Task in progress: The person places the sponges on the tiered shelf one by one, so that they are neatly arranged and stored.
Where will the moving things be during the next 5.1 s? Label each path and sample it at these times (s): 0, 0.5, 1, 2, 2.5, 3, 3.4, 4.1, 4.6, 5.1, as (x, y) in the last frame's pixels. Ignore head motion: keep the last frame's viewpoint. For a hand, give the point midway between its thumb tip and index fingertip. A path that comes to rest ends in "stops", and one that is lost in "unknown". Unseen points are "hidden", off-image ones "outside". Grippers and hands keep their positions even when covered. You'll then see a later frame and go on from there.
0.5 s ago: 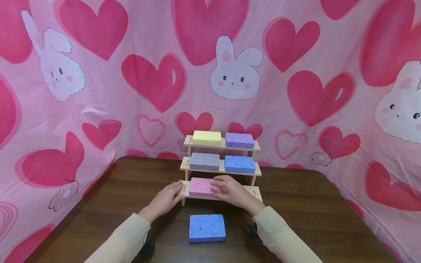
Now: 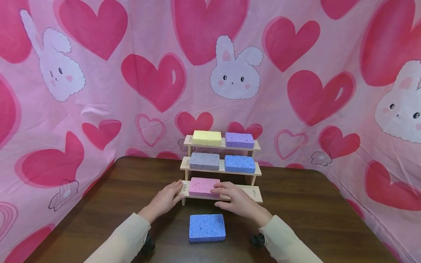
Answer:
blue sponge: (207, 227) (207, 227) (207, 227) (207, 227) (208, 227) (211, 225) (216, 221) (226, 208) (232, 200) (238, 192)
right hand: (212, 200) (212, 217) (212, 230) (211, 234) (212, 234) (216, 231) (221, 227) (231, 214) (238, 206) (243, 199)

